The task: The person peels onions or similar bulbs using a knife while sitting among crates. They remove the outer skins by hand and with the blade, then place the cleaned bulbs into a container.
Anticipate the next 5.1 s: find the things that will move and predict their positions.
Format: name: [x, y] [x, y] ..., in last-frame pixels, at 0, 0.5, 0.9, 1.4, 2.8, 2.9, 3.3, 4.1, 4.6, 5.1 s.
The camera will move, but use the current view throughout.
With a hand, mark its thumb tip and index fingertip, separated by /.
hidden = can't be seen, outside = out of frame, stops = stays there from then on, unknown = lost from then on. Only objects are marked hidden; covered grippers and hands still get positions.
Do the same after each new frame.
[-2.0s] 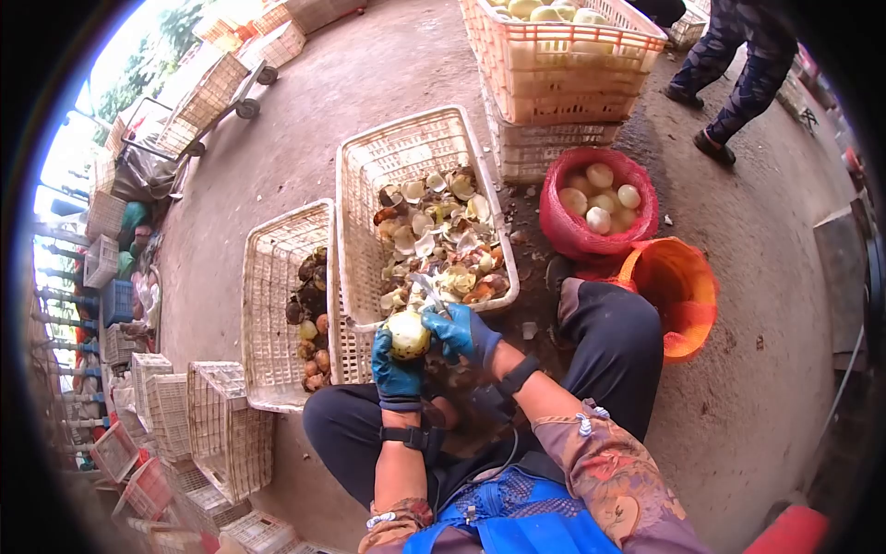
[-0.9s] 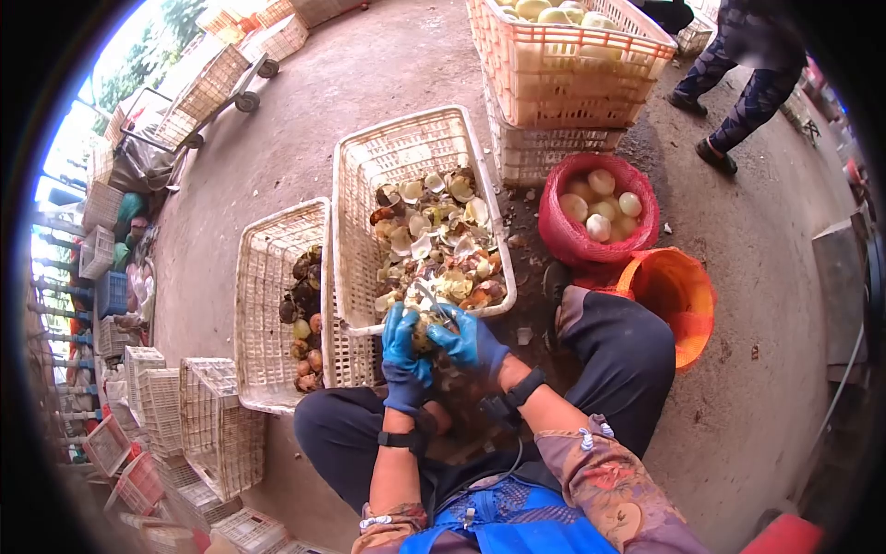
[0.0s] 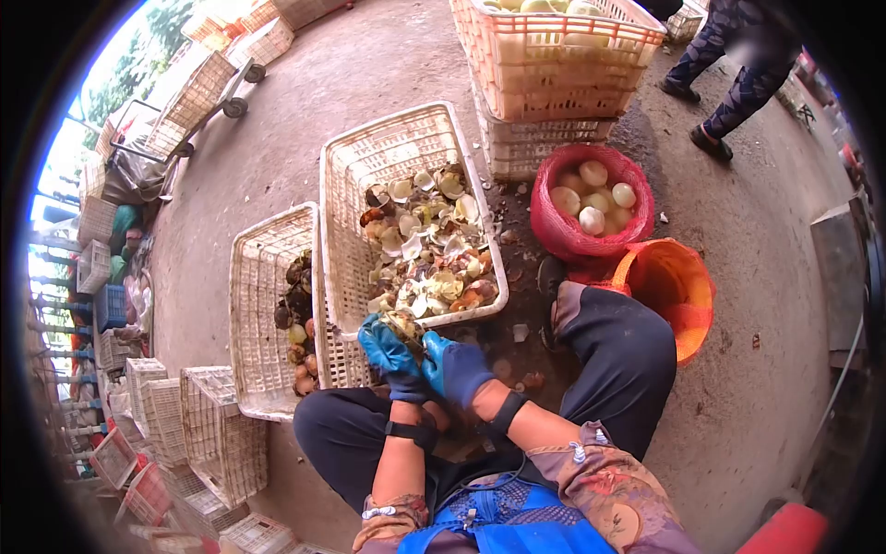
small metal knife: hidden hidden hidden hidden hidden hidden [434, 300] [415, 335] [410, 330] [411, 327]
left hand: [382, 329]/[383, 319] [391, 325]/[387, 317] [391, 323]/[388, 317] [404, 321]/[389, 319] [408, 342]/[388, 324] [406, 339]/[388, 323] [407, 336]/[385, 318] [408, 337]/[383, 322] [402, 340]/[374, 325] [390, 339]/[376, 322]
right hand: [427, 356]/[429, 346] [433, 345]/[435, 339] [437, 344]/[438, 336] [429, 346]/[432, 340] [419, 344]/[422, 337] [419, 341]/[423, 336] [442, 324]/[445, 323] [425, 345]/[430, 338] [419, 347]/[422, 341] [413, 341]/[415, 335]

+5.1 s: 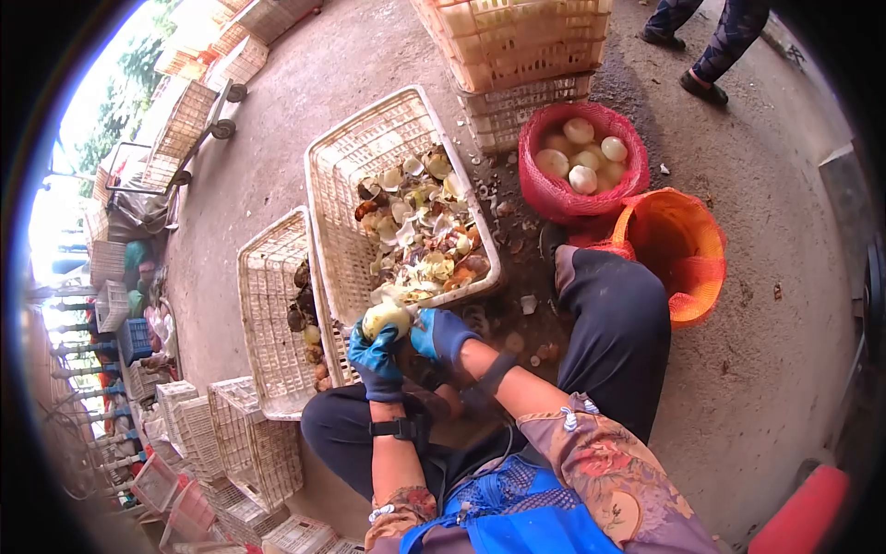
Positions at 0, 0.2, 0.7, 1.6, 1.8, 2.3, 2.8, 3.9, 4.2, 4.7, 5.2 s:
small metal knife: [408, 313] [417, 302] [420, 284] [427, 251] [415, 224] [373, 248] [371, 267] [381, 241] [388, 290] [389, 298] [399, 292]
pale yellow onion: [385, 323] [385, 321] [392, 324] [385, 323] [381, 325] [357, 303] [369, 315] [359, 296] [367, 304] [373, 306] [381, 311]
left hand: [387, 327]/[372, 313] [387, 326]/[373, 313] [407, 328]/[388, 315] [406, 333]/[378, 307] [398, 337]/[378, 303] [368, 315]/[351, 284] [384, 328]/[364, 292] [346, 311]/[341, 273] [341, 308]/[374, 289] [355, 307]/[371, 275] [365, 312]/[377, 286]
right hand: [411, 327]/[413, 320] [417, 317]/[423, 312] [425, 326]/[429, 318] [415, 291]/[410, 278] [407, 268]/[409, 267] [369, 277]/[371, 273] [384, 313]/[382, 316] [375, 278]/[368, 273] [369, 320]/[363, 284] [391, 328]/[374, 283] [404, 318]/[390, 280]

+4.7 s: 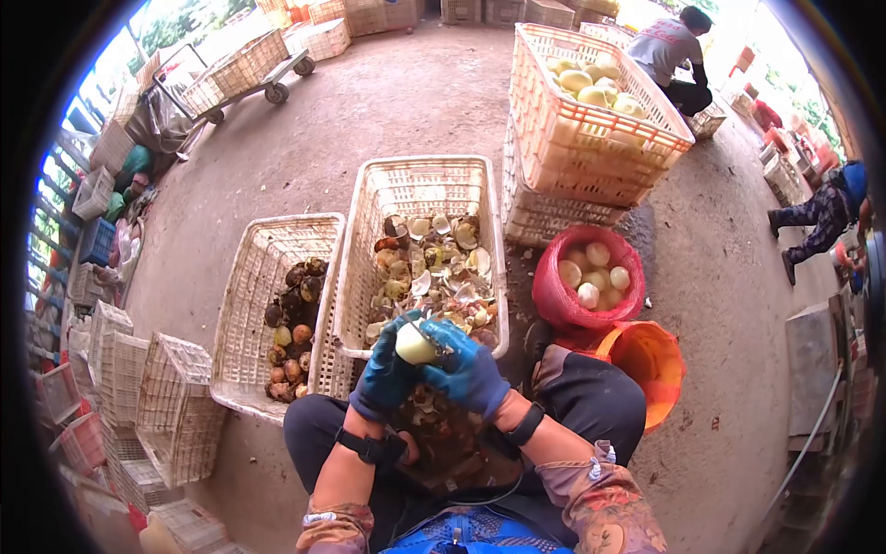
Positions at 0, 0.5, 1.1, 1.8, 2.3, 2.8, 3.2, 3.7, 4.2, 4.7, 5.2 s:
small metal knife: [433, 341] [440, 338] [431, 313] [403, 355] [411, 368] [433, 332] [417, 371] [436, 344] [455, 328] [499, 306] [637, 272]
pale yellow onion: [417, 342] [419, 349] [420, 360] [394, 353] [396, 360] [394, 363] [399, 361] [402, 365] [406, 354] [433, 367] [503, 307]
left hand: [404, 337]/[421, 315] [408, 345]/[418, 325] [410, 360]/[426, 332] [358, 329]/[389, 326] [365, 330]/[393, 332] [365, 333]/[395, 336] [371, 332]/[398, 334] [379, 335]/[406, 341] [383, 333]/[408, 323] [422, 339]/[456, 330] [504, 283]/[521, 290]
right hand: [425, 367]/[426, 323] [438, 362]/[434, 325] [451, 347]/[446, 332] [424, 372]/[421, 356] [432, 372]/[425, 360] [448, 340]/[452, 336] [437, 373]/[434, 364] [453, 350]/[454, 342] [450, 338]/[445, 318] [482, 319]/[484, 302] [605, 287]/[607, 269]

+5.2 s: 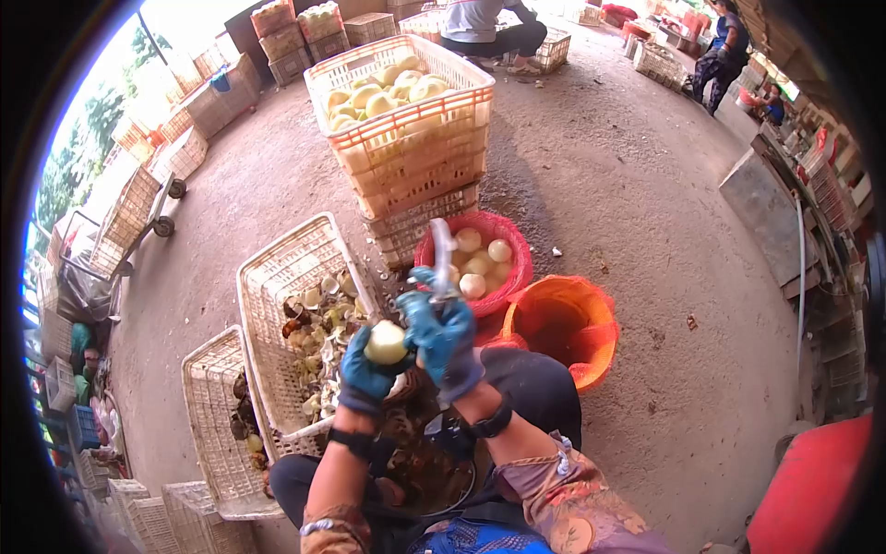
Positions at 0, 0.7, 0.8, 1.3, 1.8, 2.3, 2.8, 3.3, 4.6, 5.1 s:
small metal knife: [443, 263] [378, 306] [369, 323] [318, 335] [332, 334] [341, 335] [301, 395] [268, 430] [282, 420] [303, 459]
pale yellow onion: [386, 342] [454, 262] stops
brown-blotched onion: hidden hidden hidden [272, 392] [272, 392] [273, 395] [212, 426] [243, 459] [292, 458] [288, 456]
left hand: [360, 327]/[382, 325] [205, 378]/[220, 366] [189, 432]/[197, 425] [226, 433]/[230, 434] [274, 398]/[263, 388] [276, 394]/[265, 385] [196, 435]/[210, 415] [248, 478]/[221, 440] [273, 468]/[290, 443] [264, 466]/[278, 443]
right hand: [411, 299]/[411, 278] [380, 358]/[372, 315] [376, 368]/[364, 333] [319, 369]/[324, 342] [331, 368]/[341, 345] [340, 369]/[348, 344] [312, 414]/[304, 391] [276, 464]/[269, 438] [299, 459]/[292, 434] [320, 474]/[310, 453]

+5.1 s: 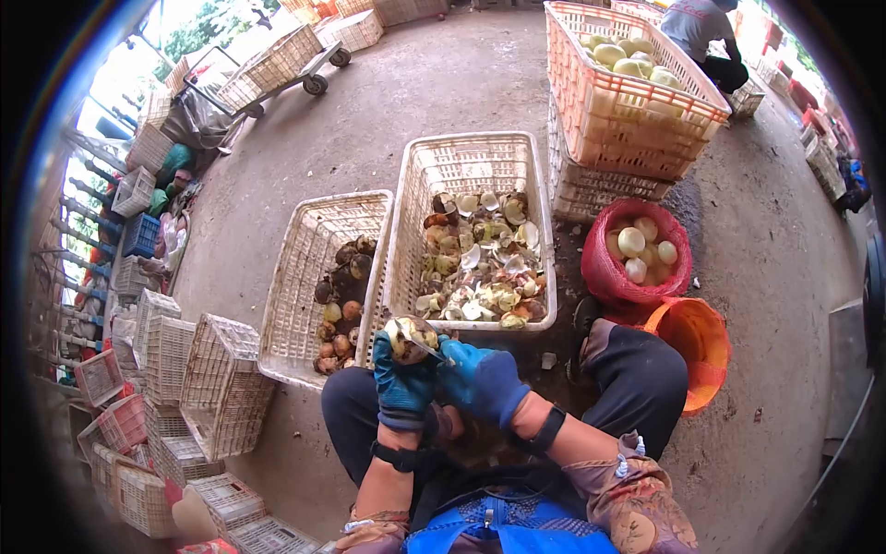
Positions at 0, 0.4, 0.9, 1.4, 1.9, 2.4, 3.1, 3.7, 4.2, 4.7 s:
small metal knife: [431, 350] [426, 347] [430, 350] [437, 344] [461, 312] [495, 274] [527, 252] [487, 277] [456, 311] [454, 315]
brown-blotched onion: [410, 339] [410, 342] [418, 342] [422, 338] [441, 332] [443, 310] [493, 284] [455, 293] [442, 303] [441, 307]
left hand: [378, 339]/[404, 321] [387, 347]/[405, 326] [407, 341]/[413, 322] [421, 340]/[411, 317] [441, 343]/[432, 314] [417, 316]/[438, 294] [508, 302]/[478, 240] [426, 277]/[454, 271] [414, 285]/[436, 284] [420, 292]/[430, 287]
right hand: [442, 373]/[443, 347] [451, 368]/[449, 349] [453, 367]/[453, 342] [460, 359]/[455, 335] [467, 329]/[472, 318] [481, 293]/[482, 282] [515, 268]/[497, 266] [485, 309]/[481, 272] [470, 332]/[475, 314] [469, 335]/[475, 322]

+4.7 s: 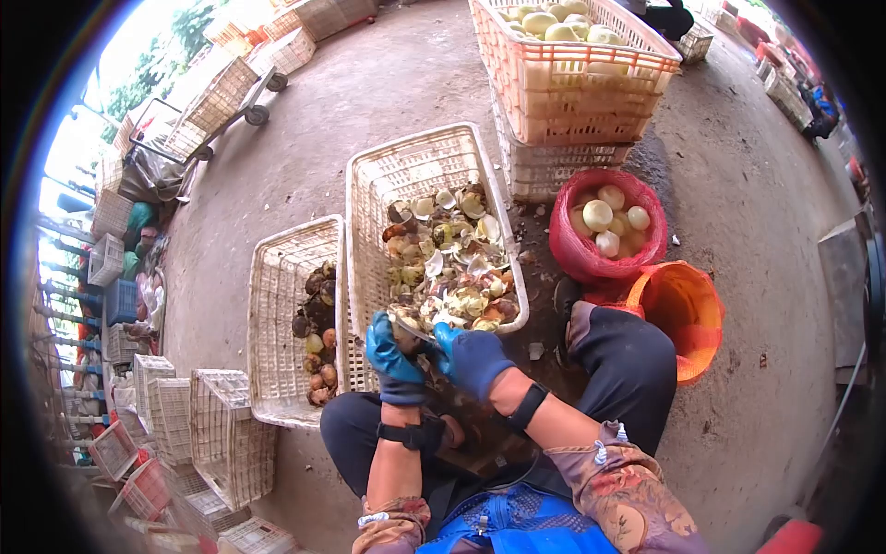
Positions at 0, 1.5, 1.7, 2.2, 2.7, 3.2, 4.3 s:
small metal knife: [421, 335] [434, 319] [426, 331] [430, 301] [442, 281] [461, 269] [455, 316]
brown-blotched onion: [406, 330] [412, 325] [413, 329] [409, 327] [419, 325] [418, 338] [442, 330]
left hand: [381, 320]/[391, 311] [389, 324]/[398, 311] [405, 326]/[403, 316] [404, 326]/[400, 313] [403, 331]/[412, 306] [409, 359]/[409, 318] [454, 344]/[429, 314]
right hand: [440, 353]/[444, 338] [436, 334]/[441, 325] [444, 344]/[445, 331] [440, 331]/[441, 314] [444, 308]/[445, 294] [447, 284]/[454, 280] [461, 332]/[462, 309]

